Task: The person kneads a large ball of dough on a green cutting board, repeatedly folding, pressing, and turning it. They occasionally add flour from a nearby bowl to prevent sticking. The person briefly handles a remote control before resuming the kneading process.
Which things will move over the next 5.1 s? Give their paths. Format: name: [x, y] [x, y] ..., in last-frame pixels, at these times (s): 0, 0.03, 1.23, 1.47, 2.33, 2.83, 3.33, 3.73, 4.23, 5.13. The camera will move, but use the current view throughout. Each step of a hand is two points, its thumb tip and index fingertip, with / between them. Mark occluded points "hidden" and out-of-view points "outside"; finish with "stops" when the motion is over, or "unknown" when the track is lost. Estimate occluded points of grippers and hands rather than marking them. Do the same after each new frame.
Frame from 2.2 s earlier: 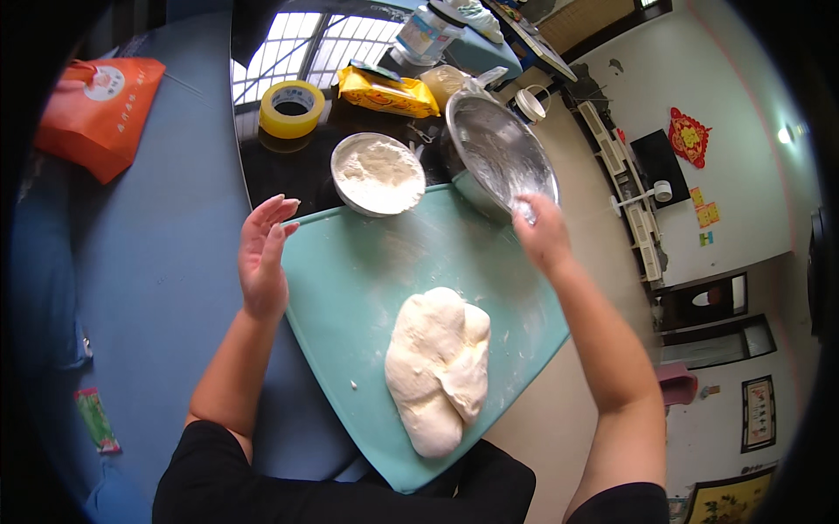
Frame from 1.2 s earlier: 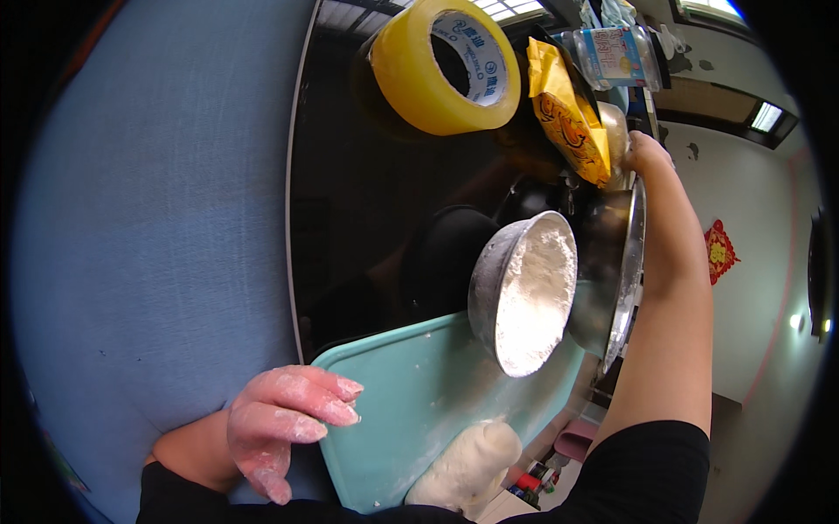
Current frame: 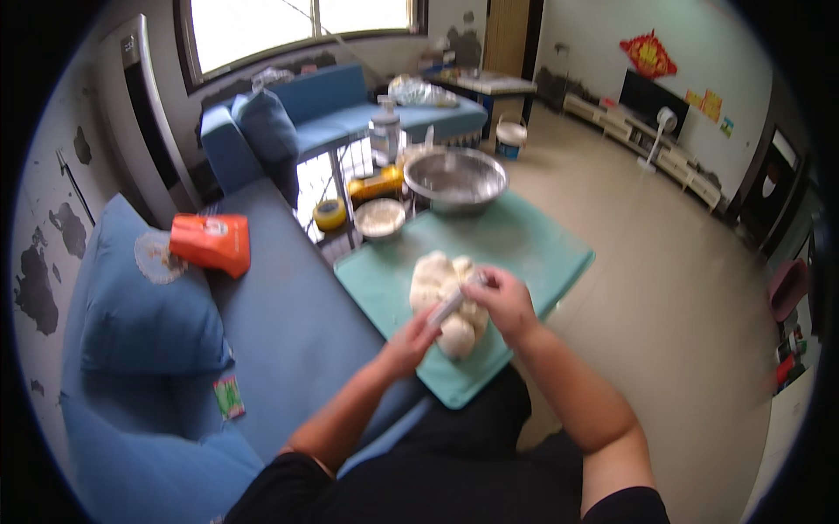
white remote control: [452, 303] [451, 304] [358, 320] [332, 336] [354, 344] [356, 315] [359, 268] stops
left hand: [436, 325]/[439, 307] [434, 323]/[441, 309] [328, 330]/[380, 314] [307, 345]/[352, 329] [318, 352]/[376, 336] [333, 321]/[365, 312] [345, 266]/[353, 275] [390, 319]/[385, 316] [434, 297]/[436, 297] [458, 327]/[451, 300]
right hand: [465, 286]/[466, 278] [465, 287]/[464, 280] [422, 328]/[388, 318] [389, 337]/[356, 329] [449, 340]/[432, 314] [460, 355]/[449, 333] [498, 322]/[491, 311] [505, 295]/[499, 289] [477, 277]/[476, 269] [459, 328]/[465, 285]

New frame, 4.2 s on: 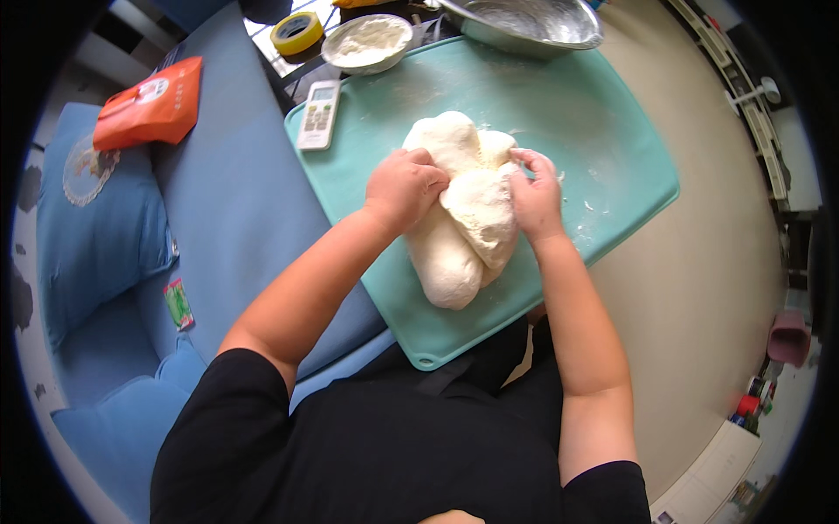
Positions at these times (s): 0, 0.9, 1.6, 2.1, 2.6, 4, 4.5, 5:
large white dough ball: [460, 207] [473, 229] [477, 195] [476, 220] [491, 147] [487, 178] [467, 250] [497, 174]
left hand: [437, 188]/[440, 187] [458, 268]/[458, 219] [484, 125]/[474, 103] [438, 283]/[480, 209] [477, 113]/[487, 90] [471, 154]/[487, 114] [431, 292]/[463, 217] [477, 147]/[489, 113]
right hand: [516, 167]/[518, 151] [460, 267]/[491, 197] [502, 143]/[517, 120] [466, 265]/[491, 201] [502, 145]/[522, 107] [498, 163]/[521, 126] [446, 291]/[484, 219] [558, 136]/[544, 133]

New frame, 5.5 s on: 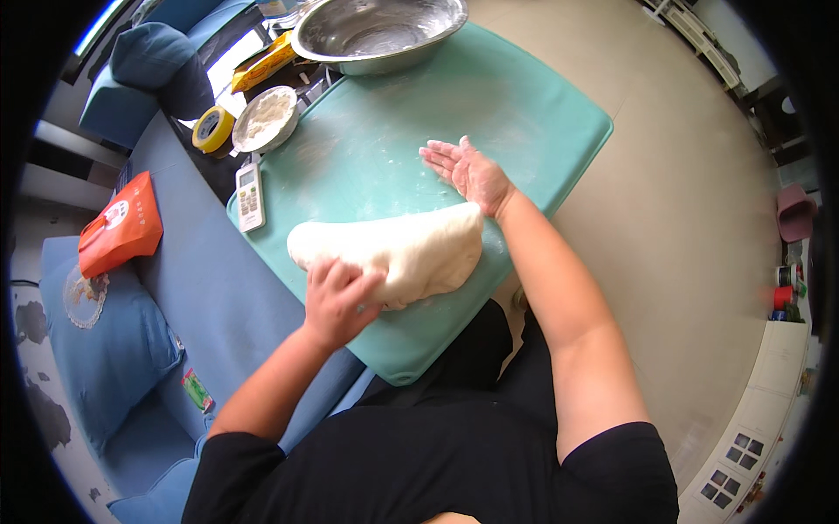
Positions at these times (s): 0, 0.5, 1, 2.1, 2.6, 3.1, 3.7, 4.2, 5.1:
left hand: [372, 299]/[381, 273] [382, 311]/[376, 294] [384, 313]/[377, 290] [391, 311]/[380, 283] [390, 312]/[380, 286] [394, 313]/[379, 285] [389, 313]/[377, 284] stops
right hand: [463, 140]/[435, 142] [478, 193]/[472, 169] [488, 189]/[485, 163] [401, 204]/[396, 198] [386, 211]/[386, 211] [436, 177]/[438, 176] [402, 180]/[404, 178] [443, 183]/[446, 180] [442, 178]/[444, 177]

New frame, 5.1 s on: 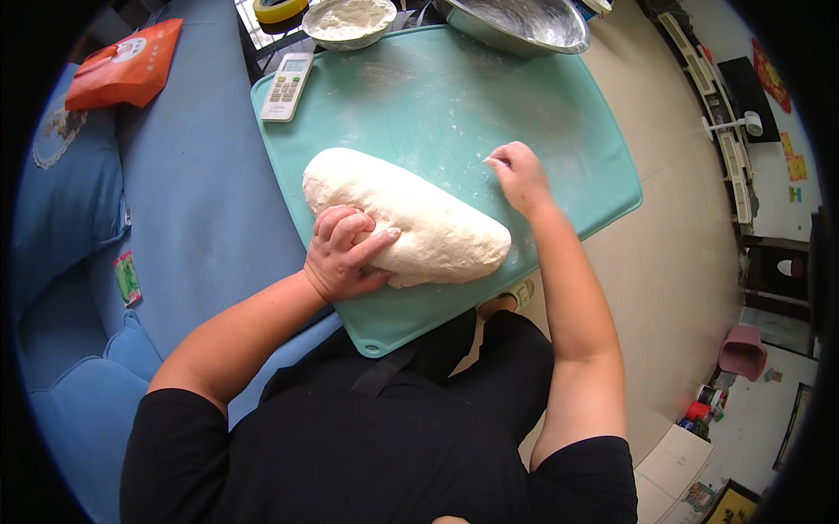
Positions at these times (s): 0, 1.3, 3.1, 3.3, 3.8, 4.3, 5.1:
large white dough ball: [406, 219] [455, 173] [418, 165] [396, 197] [388, 187] [399, 166] [407, 216]
left hand: [383, 268]/[396, 234] [427, 151]/[434, 118] [398, 249]/[397, 202] [387, 257]/[374, 198] [382, 163]/[372, 126] [404, 105]/[384, 90] [430, 183]/[436, 148]
right hand: [487, 166]/[489, 165] [492, 203]/[492, 188] [434, 243]/[476, 216] [388, 264]/[427, 222] [389, 165]/[414, 128] [411, 109]/[451, 99] [416, 209]/[465, 149]

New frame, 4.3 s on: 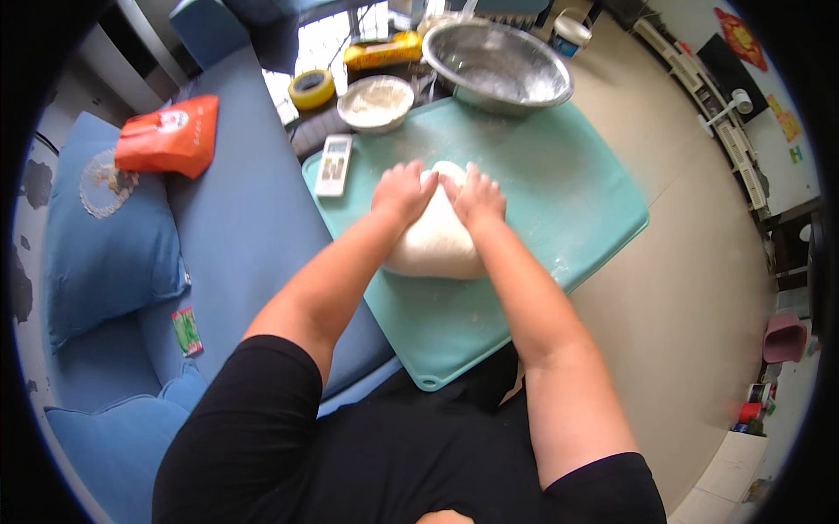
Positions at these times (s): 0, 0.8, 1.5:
large white dough ball: [437, 229] [450, 269] [455, 283]
left hand: [435, 177]/[416, 166] [465, 240]/[466, 211] [460, 259]/[455, 229]
right hand: [441, 180]/[471, 167] [456, 263]/[489, 209] [450, 282]/[480, 223]

